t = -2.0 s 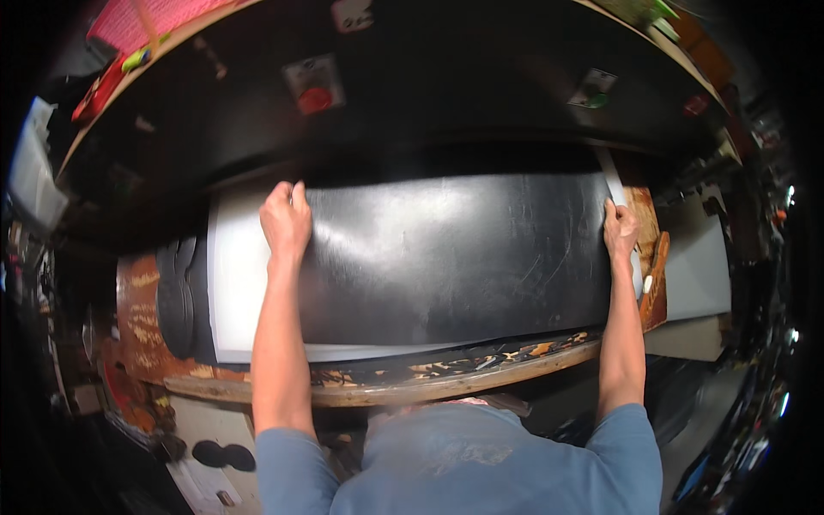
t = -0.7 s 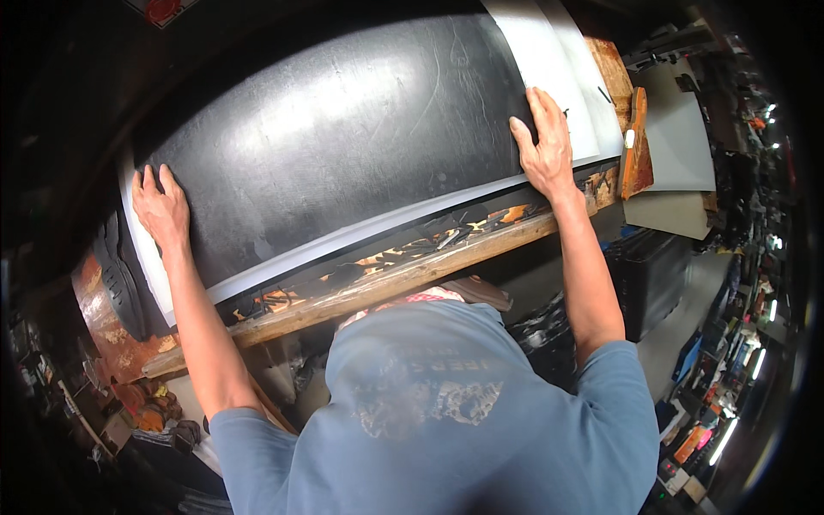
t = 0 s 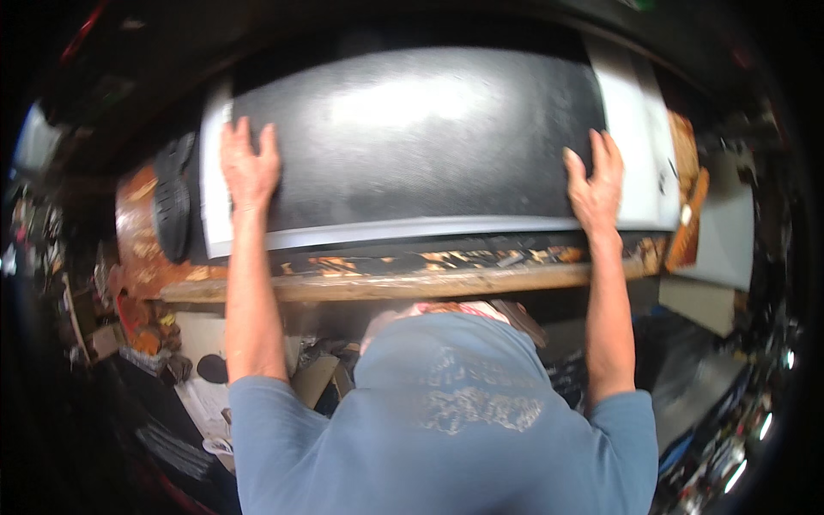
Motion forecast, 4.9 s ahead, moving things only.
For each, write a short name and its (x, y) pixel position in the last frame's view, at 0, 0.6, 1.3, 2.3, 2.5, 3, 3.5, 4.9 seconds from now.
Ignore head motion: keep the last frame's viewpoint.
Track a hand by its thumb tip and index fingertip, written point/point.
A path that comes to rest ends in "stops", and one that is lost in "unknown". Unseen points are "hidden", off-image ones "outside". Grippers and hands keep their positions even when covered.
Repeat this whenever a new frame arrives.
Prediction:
large black rubber sheet: (418, 135) (403, 123) (382, 135) (392, 126) (397, 128) (385, 128) (393, 126) (393, 126)
orange wooden sole cutting die: (689, 221) (689, 221) (689, 221) (689, 221) (689, 221) (689, 221) (689, 221) (578, 152)
left hand: (268, 129)/(242, 121) (250, 125)/(238, 116) (224, 165)/(225, 148) (254, 162)/(239, 141) (263, 163)/(239, 140) (279, 160)/(244, 137) (339, 154)/(301, 118) (320, 155)/(292, 121)
right hand: (572, 155)/(593, 135) (591, 147)/(615, 136) (585, 146)/(614, 135) (576, 126)/(612, 122) (563, 122)/(595, 110) (552, 121)/(569, 89) (618, 142)/(635, 125) (566, 208)/(589, 152)

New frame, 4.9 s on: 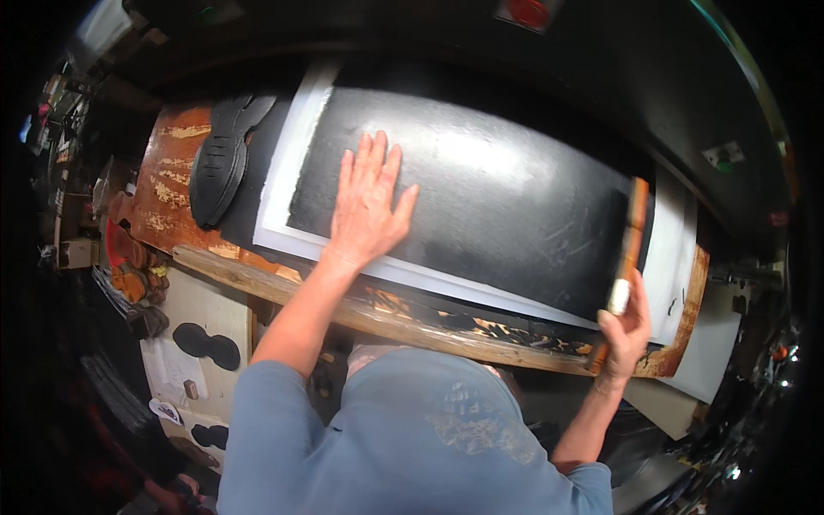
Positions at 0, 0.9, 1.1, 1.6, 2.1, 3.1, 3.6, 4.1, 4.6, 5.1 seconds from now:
orange wooden sole cutting die: (624, 270) (411, 153) (372, 145) (367, 131) (362, 152) stops
sliding wooden press table: (431, 319) (431, 319) (431, 319) (431, 319) (401, 307) (442, 288) (426, 276) (398, 294) (380, 306) (370, 304)
left hand: (409, 188)/(397, 142) (328, 185)/(327, 142) (317, 186)/(314, 140) (306, 185)/(309, 140) (323, 290)/(333, 292) (340, 256)/(332, 263) (352, 264)/(344, 269) (363, 283)/(351, 290) (372, 299)/(357, 302) (370, 306)/(362, 303)
right hand: (602, 314)/(631, 271) (385, 245)/(409, 169) (350, 222)/(364, 157) (323, 186)/(352, 131) (404, 227)/(423, 199) (586, 313)/(577, 322) (583, 304)/(575, 315) (589, 304)/(571, 318) unknown

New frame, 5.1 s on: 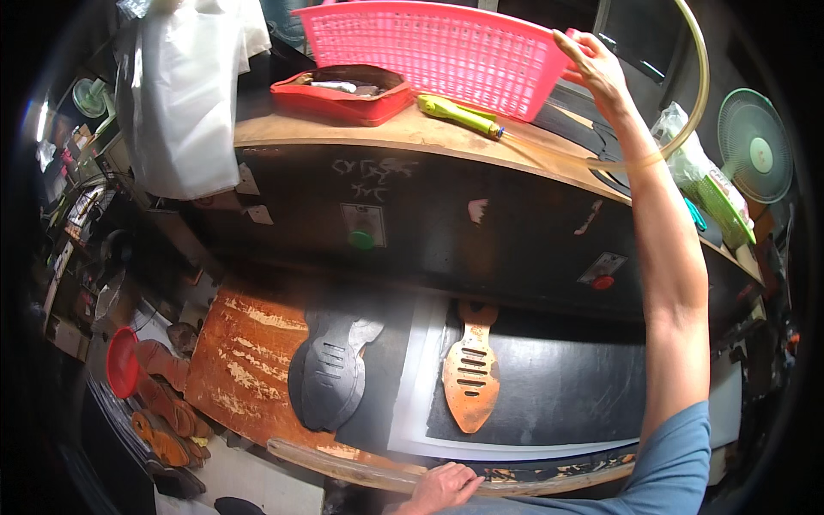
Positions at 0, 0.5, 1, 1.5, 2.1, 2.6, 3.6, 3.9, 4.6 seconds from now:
orange wooden sole cutting die: (472, 363) (472, 363) (472, 363) (472, 356) (489, 355) (518, 381) (548, 380) (535, 370) (525, 369)
pink plastic basket: (438, 54) (383, 49) hidden hidden hidden hidden hidden hidden hidden
black slotted rubber sole piece: hidden hidden hidden hidden hidden (500, 381) (315, 346) (310, 354) (310, 354)
left hand: (481, 480)/(472, 480) (481, 478)/(470, 479) (479, 485)/(472, 483) (474, 485)/(471, 484) (431, 408)/(445, 385) (537, 461)/(506, 396) (294, 382)/(267, 363) (474, 412)/(468, 382) (457, 419)/(461, 401)
right hand: (557, 38)/(561, 43) (505, 25)/(514, 9) (549, 338)/(556, 315) (451, 404)/(483, 351) (481, 409)/(492, 356) (531, 431)/(516, 382) (545, 446)/(558, 394) (520, 429)/(537, 382) (506, 419)/(532, 372)

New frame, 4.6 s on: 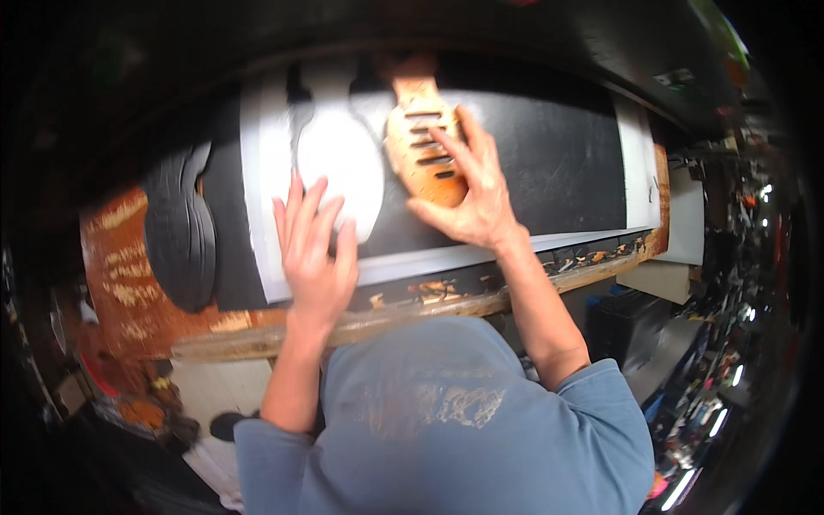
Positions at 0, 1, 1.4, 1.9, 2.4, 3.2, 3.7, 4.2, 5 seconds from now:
orange wooden sole cutting die: (422, 131) hidden hidden hidden (431, 161) (454, 113) (558, 132) (535, 162) (540, 153)
sliding wooden press table: (399, 303) (496, 249) (472, 249) (460, 249) (413, 279) (426, 298) stops
black slotted rubber sole piece: hidden hidden hidden hidden hidden hidden (527, 140) (500, 170) (229, 179)
left hand: (344, 226)/(337, 199) (360, 269)/(352, 281) (355, 264)/(342, 283) (373, 266)/(354, 291) (395, 283)/(382, 301) (389, 154)/(385, 124) (401, 160)/(385, 121) (464, 238)/(469, 212) (208, 259)/(197, 239)
right hand: (417, 210)/(434, 135) (677, 208)/(660, 210) (585, 495)/(593, 483) outside/(569, 510) (475, 220)/(500, 166) (484, 172)/(460, 102) (577, 187)/(539, 132) (553, 222)/(520, 158) (512, 220)/(538, 168)

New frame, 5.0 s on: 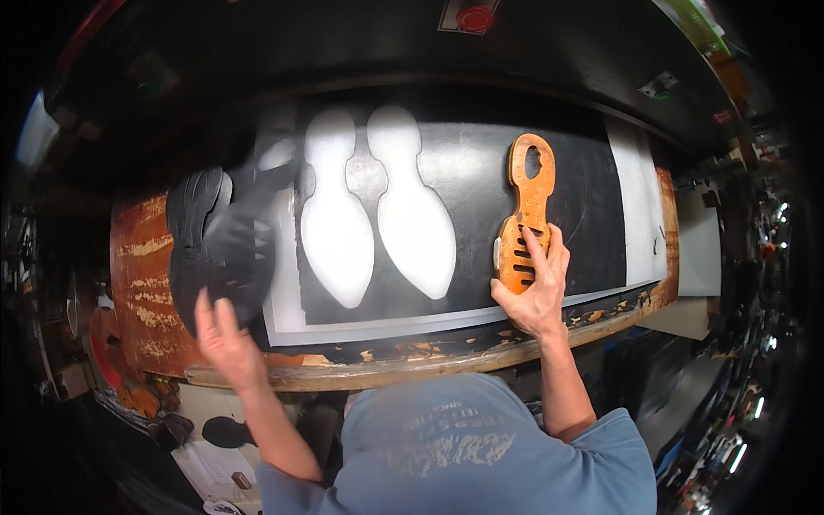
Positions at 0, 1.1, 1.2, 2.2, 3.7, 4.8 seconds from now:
orange wooden sole cutting die: (525, 219) (472, 190) (473, 191) (460, 199) hidden (461, 367)
sliding wooden press table: (418, 351) (418, 351) (418, 351) (439, 330) (429, 273) (431, 314)
black slotted rubber sole piece: (245, 232) (196, 248) stops
left hand: (222, 303)/(213, 284) (426, 241)/(427, 209) (426, 240)/(427, 209) (413, 344)/(417, 342) (403, 309)/(385, 317) (422, 336)/(410, 345)
right hand: (498, 285)/(526, 232) (462, 252)/(476, 197) (462, 253)/(476, 198) (463, 262)/(481, 208) outside outside

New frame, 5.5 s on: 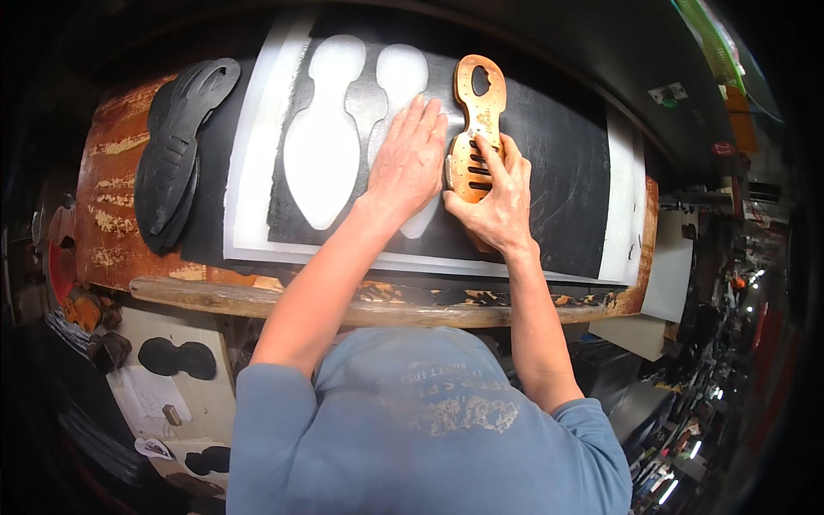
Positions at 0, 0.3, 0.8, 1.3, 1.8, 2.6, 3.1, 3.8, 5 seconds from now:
orange wooden sole cutting die: (475, 139) (521, 154) (532, 183) (563, 202) (545, 197) (659, 233) (641, 238) (607, 225) (542, 172)
black slotted rubber sole piece: hidden (512, 148) (535, 175) (422, 153) (189, 126) (209, 121) stops
left hand: (438, 142)/(439, 116) (434, 142)/(434, 111) (526, 267)/(526, 208) (340, 188)/(351, 175) (160, 187)/(153, 177) (330, 160)/(327, 124) (322, 157)/(319, 122) (320, 152)/(321, 119) (487, 166)/(492, 134)
right hand: (453, 197)/(481, 139) (535, 201)/(524, 138) (550, 227)/(536, 171) (560, 250)/(567, 194) (513, 254)/(558, 207) (656, 300)/(654, 235) (657, 262)/(638, 229) (629, 242)/(640, 238) (512, 229)/(548, 181)

